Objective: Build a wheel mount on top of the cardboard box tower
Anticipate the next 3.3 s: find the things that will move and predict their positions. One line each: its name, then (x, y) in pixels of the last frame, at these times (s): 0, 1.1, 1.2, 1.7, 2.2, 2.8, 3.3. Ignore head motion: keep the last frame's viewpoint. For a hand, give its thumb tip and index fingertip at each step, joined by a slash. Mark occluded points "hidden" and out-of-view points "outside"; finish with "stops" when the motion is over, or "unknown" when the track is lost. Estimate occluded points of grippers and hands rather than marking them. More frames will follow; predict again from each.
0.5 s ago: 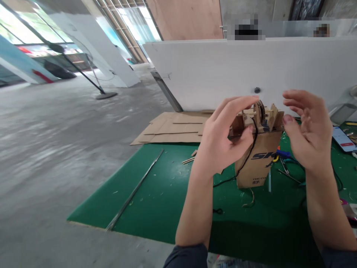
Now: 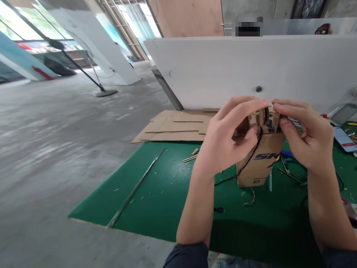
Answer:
cardboard box tower with wheel mount: (258, 153) (263, 153) (263, 153) (262, 152) (246, 146) (246, 145) (246, 142)
blue hot glue gun: (286, 154) (286, 154) (286, 154) (286, 154) (275, 151) (279, 138) (323, 114)
left hand: (252, 126)/(273, 108) (256, 128)/(279, 112) (256, 128)/(279, 112) (261, 137)/(261, 89) (241, 133)/(226, 91) (232, 130)/(221, 92) (233, 119)/(229, 105)
right hand: (284, 122)/(268, 110) (281, 125)/(273, 111) (281, 125)/(274, 112) (290, 125)/(281, 101) (281, 153)/(278, 149) (285, 144)/(282, 135) (308, 118)/(294, 119)

